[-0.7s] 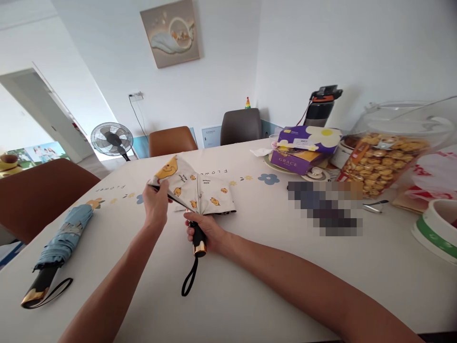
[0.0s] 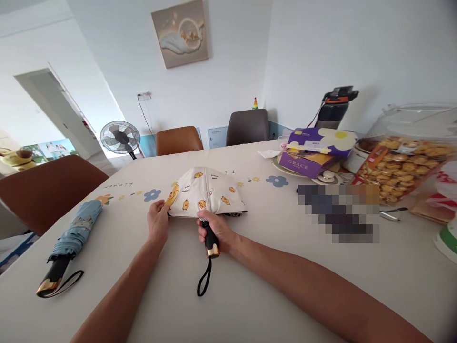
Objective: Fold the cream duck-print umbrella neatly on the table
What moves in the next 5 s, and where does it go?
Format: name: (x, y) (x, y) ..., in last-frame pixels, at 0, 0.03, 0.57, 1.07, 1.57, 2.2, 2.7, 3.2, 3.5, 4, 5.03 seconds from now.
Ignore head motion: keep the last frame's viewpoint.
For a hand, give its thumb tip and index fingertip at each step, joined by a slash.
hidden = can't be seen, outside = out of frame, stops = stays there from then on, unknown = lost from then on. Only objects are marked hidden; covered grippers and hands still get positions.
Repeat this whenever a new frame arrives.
cream duck-print umbrella: (203, 198) (203, 197) (207, 200) (209, 197) (198, 197) (209, 200) (212, 199) (216, 197) (219, 197) (210, 192) (206, 197)
left hand: (168, 204)/(165, 200) (167, 204)/(163, 199) (202, 185)/(189, 173) (196, 185)/(194, 186) (193, 188)/(199, 186) (206, 196)/(205, 204) (203, 196)/(200, 197) (231, 208)/(233, 203) (233, 189)/(233, 192) (187, 175)/(189, 174) (173, 209)/(175, 199)
right hand: (198, 213)/(200, 219) (197, 213)/(200, 220) (193, 223)/(197, 226) (197, 216)/(198, 221) (187, 226)/(189, 229) (191, 211)/(195, 216) (195, 210)/(196, 214) unknown

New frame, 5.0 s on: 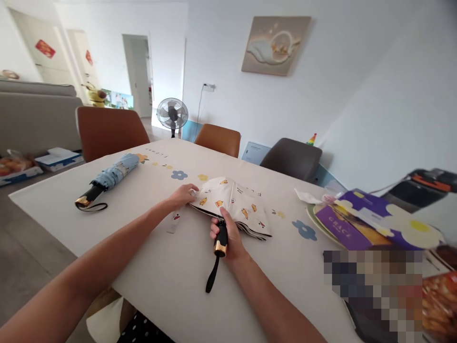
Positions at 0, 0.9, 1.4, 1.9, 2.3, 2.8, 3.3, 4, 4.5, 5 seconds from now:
cream duck-print umbrella: (228, 205) (230, 199) (219, 208) (226, 208) (243, 207) (238, 209) (246, 215) (231, 203) (233, 205) (227, 203)
right hand: (222, 206)/(219, 216) (216, 214)/(218, 225) (204, 217)/(203, 221) (210, 215)/(211, 223) (221, 216)/(222, 223) (227, 214)/(225, 214) (222, 216)/(225, 221) (222, 213)/(224, 221) (216, 217)/(219, 224) (211, 219)/(212, 228)

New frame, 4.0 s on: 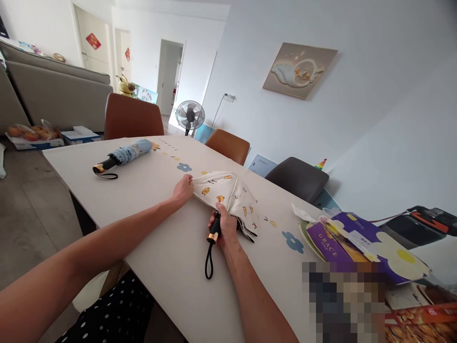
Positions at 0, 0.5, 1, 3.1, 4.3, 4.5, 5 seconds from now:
cream duck-print umbrella: (227, 197) (229, 199) (224, 195) (227, 204) (226, 199) (227, 200) (213, 195)
left hand: (194, 185)/(195, 178) (235, 193)/(230, 178) (229, 184)/(229, 187) (242, 207)/(244, 206) (198, 185)/(202, 178) (225, 193)/(226, 191) (216, 175)/(220, 181)
right hand: (217, 203)/(218, 211) (211, 206)/(212, 212) (206, 206)/(205, 214) (209, 207)/(208, 211) (214, 203)/(215, 209) (212, 203)/(212, 213) (203, 210)/(202, 222)

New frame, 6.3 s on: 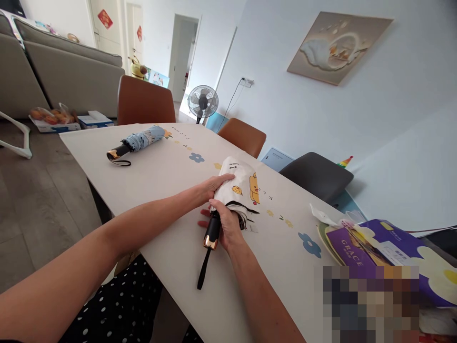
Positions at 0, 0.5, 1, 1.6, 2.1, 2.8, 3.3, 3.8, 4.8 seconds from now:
cream duck-print umbrella: (231, 191) (236, 198) (241, 199) (233, 194) (240, 194) (242, 192) (230, 186) (239, 192) (233, 191)
left hand: (237, 177)/(239, 185) (243, 184)/(240, 177) (258, 193)/(265, 191) (197, 176)/(201, 181) (196, 180)/(202, 175) (241, 173)/(242, 181) (229, 166)/(234, 171) (236, 175)/(237, 182) (235, 181)/(234, 184)
right hand: (210, 200)/(213, 201) (216, 202)/(218, 205) (219, 199)/(218, 205) (227, 196)/(226, 199) (233, 198)/(232, 203) (223, 203)/(217, 213) (215, 200)/(206, 200) (214, 204)/(214, 209) (212, 201)/(213, 207)

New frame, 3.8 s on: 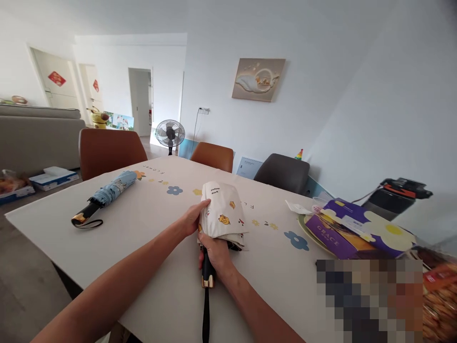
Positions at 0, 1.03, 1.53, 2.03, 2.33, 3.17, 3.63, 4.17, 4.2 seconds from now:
cream duck-print umbrella: (218, 215) (214, 215) (214, 215) (214, 215) (217, 215) (249, 216) stops
left hand: (211, 200)/(216, 205) (213, 205)/(214, 207) (213, 205)/(215, 208) (213, 204)/(215, 208) (216, 204)/(219, 208) (255, 231)/(256, 215) (260, 227)/(268, 220) (263, 205)/(270, 211) (260, 201)/(267, 206)
right hand: (199, 235)/(200, 241) (195, 234)/(198, 238) (196, 234)/(199, 238) (196, 233)/(198, 236) (197, 238)/(198, 235) (230, 229)/(229, 231) (227, 232)/(228, 233) (228, 230)/(230, 237) (228, 229)/(230, 236)

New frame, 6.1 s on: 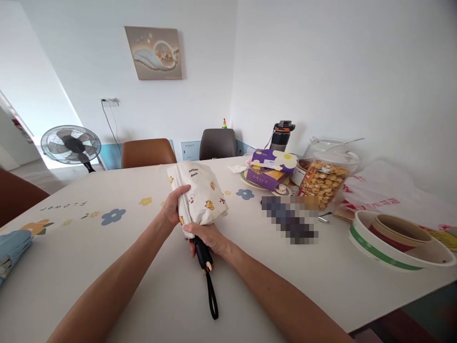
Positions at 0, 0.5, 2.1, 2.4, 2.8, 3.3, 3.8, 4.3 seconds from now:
cream duck-print umbrella: (196, 200) (192, 202) (203, 208) (207, 209) (195, 204) (196, 205) (194, 208) (192, 207)
left hand: (189, 186)/(198, 189) (178, 183)/(182, 180) (225, 206)/(224, 211) (209, 185)/(208, 187) (161, 199)/(157, 199) (157, 217)/(152, 204) (183, 195)/(183, 186) (171, 196)/(170, 196)

